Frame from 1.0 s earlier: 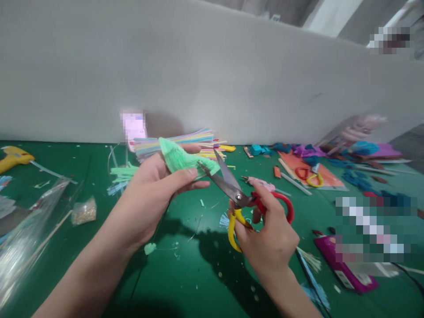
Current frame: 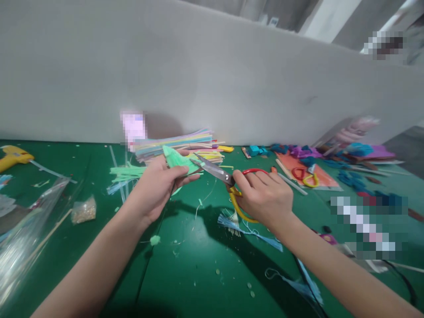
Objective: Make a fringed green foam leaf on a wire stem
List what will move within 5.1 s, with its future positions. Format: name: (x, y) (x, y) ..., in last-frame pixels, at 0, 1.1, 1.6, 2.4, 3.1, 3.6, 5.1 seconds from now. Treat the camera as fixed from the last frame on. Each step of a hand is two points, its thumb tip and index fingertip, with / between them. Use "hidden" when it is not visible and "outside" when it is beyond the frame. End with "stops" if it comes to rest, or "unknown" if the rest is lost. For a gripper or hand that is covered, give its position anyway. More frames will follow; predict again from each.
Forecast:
green fuzzy leaf on wire stem: (179, 160) (166, 165) (167, 166) (168, 165) (166, 164) (165, 163) (162, 162)
large scissors with red and yellow handles: (232, 180) (235, 201) (232, 202) (231, 202) (231, 196) (231, 196) (225, 180)
left hand: (195, 165)/(197, 153) (188, 168)/(185, 152) (189, 169)/(180, 152) (189, 169)/(183, 151) (191, 170)/(186, 151) (190, 169)/(189, 151) (187, 169)/(185, 156)
right hand: (235, 180)/(237, 176) (235, 198)/(233, 179) (227, 205)/(230, 183) (225, 206)/(230, 184) (224, 199)/(234, 177) (221, 198)/(240, 176) (233, 179)/(230, 173)

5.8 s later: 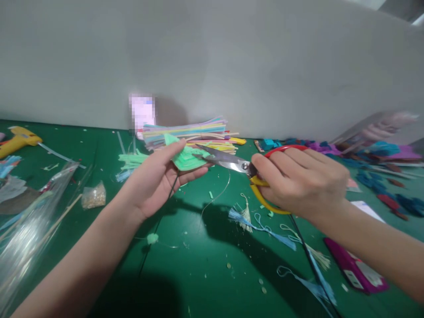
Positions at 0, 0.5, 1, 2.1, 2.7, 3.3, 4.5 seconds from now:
green fuzzy leaf on wire stem: (187, 156) (187, 155) (185, 153) (185, 150) (180, 149) (179, 154) (194, 158)
large scissors with red and yellow handles: (250, 169) (259, 158) (266, 193) (254, 191) (250, 174) (238, 161) (229, 208)
left hand: (191, 144)/(199, 140) (190, 140)/(203, 140) (219, 159)/(218, 147) (217, 162)/(216, 145) (207, 159)/(209, 146) (192, 160)/(195, 150) (228, 166)/(220, 159)
right hand: (270, 160)/(261, 167) (244, 172)/(258, 156) (264, 198)/(267, 176) (256, 201)/(258, 181) (262, 179)/(255, 162) (246, 158)/(242, 160) (232, 213)/(230, 201)

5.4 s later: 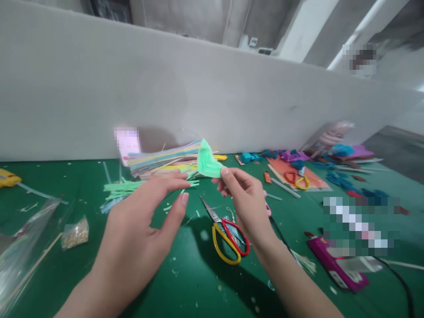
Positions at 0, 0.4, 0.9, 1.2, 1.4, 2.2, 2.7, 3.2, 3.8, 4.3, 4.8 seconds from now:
green fuzzy leaf on wire stem: (208, 163) (209, 182) (215, 201) (214, 201) (219, 205) (220, 204) (225, 211) (225, 208) (221, 204) (215, 197) (222, 206)
left hand: (185, 195)/(188, 187) (209, 200)/(207, 201) (215, 209)/(206, 223) (213, 208)/(198, 225) (217, 211)/(202, 228) (220, 212)/(204, 232) (225, 218)/(218, 233) (226, 215)/(223, 223) (222, 213)/(209, 229) (216, 204)/(208, 219) (220, 213)/(213, 227)
right hand: (222, 168)/(216, 178) (219, 194)/(211, 199) (220, 220)/(213, 230) (216, 228)/(215, 228) (215, 229)/(219, 235) (221, 228)/(220, 230) (221, 229)/(228, 234) (223, 224)/(226, 228) (234, 211)/(232, 217) (218, 230)/(215, 233) (215, 233)/(221, 240)

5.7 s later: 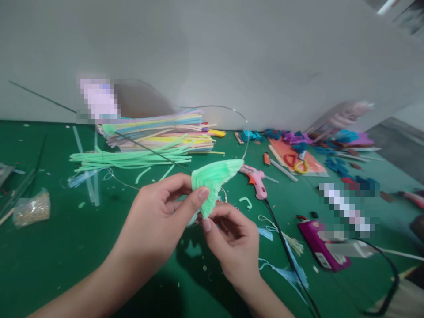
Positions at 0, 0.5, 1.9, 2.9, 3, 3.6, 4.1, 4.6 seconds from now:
green fuzzy leaf on wire stem: (212, 180) (213, 182) (216, 185) (214, 191) (212, 196) (219, 181) (219, 184) (219, 196)
left hand: (210, 189)/(198, 208) (209, 189)/(197, 208) (213, 192)/(204, 210) (214, 189)/(189, 209) (214, 190)/(196, 210) (183, 182)/(178, 187) (209, 184)/(202, 194) (214, 193)/(198, 208)
right hand: (202, 219)/(203, 221) (202, 219)/(204, 225) (208, 213)/(208, 220) (234, 206)/(213, 215) (252, 201)/(222, 211) (240, 191)/(230, 195) (237, 203)/(225, 201) (232, 207)/(217, 210)

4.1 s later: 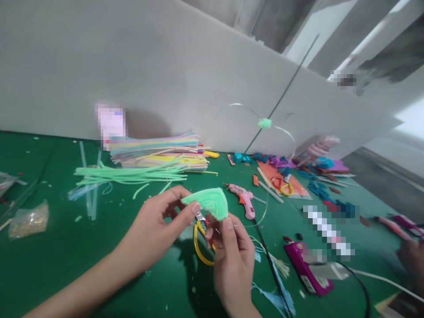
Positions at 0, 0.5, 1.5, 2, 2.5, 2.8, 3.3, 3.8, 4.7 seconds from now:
green fuzzy leaf on wire stem: (210, 202) (210, 213) (209, 210) (204, 214) (202, 211) (199, 205) (200, 204) (156, 168) (152, 160)
large scissors with red and yellow handles: (203, 231) (203, 231) (203, 231) (203, 231) (203, 231) (203, 231) (204, 228) (205, 227) (227, 236)
left hand: (202, 202)/(195, 211) (205, 210)/(192, 222) (201, 200)/(195, 166) (190, 191)/(188, 159) (210, 221)/(217, 209) (206, 210)/(213, 220) (204, 212)/(213, 206) (170, 170)/(170, 166) (161, 162)/(163, 155)
right hand: (225, 220)/(215, 218) (220, 223)/(207, 225) (216, 221)/(209, 217) (210, 225)/(204, 224) (213, 222)/(203, 219) (238, 209)/(200, 221) (212, 212)/(195, 224) (206, 230)/(208, 225) (211, 265)/(223, 221)

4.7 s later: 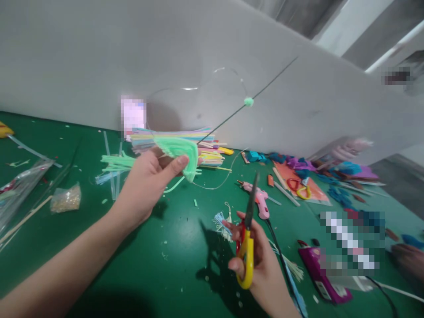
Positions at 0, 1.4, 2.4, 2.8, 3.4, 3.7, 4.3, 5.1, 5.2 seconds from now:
green fuzzy leaf on wire stem: (181, 152) (215, 201) (227, 199) (226, 192) (225, 188) (224, 190) (222, 189) (212, 207) (207, 203)
large scissors with red and yellow handles: (247, 231) (206, 244) stops
left hand: (191, 154)/(190, 148) (204, 213)/(213, 219) (224, 201)/(229, 192) (224, 201)/(229, 185) (223, 197)/(218, 202) (222, 196)/(221, 200) (214, 186)/(216, 197) (215, 208)/(207, 209) (214, 206)/(212, 213)
right hand: (230, 258)/(242, 217) (239, 185)/(223, 173) (242, 199)/(252, 192) (241, 197)/(248, 192) (240, 197)/(247, 191) (239, 196)/(245, 191) (238, 185)/(235, 181) (224, 176)/(219, 194) (221, 176)/(214, 190)

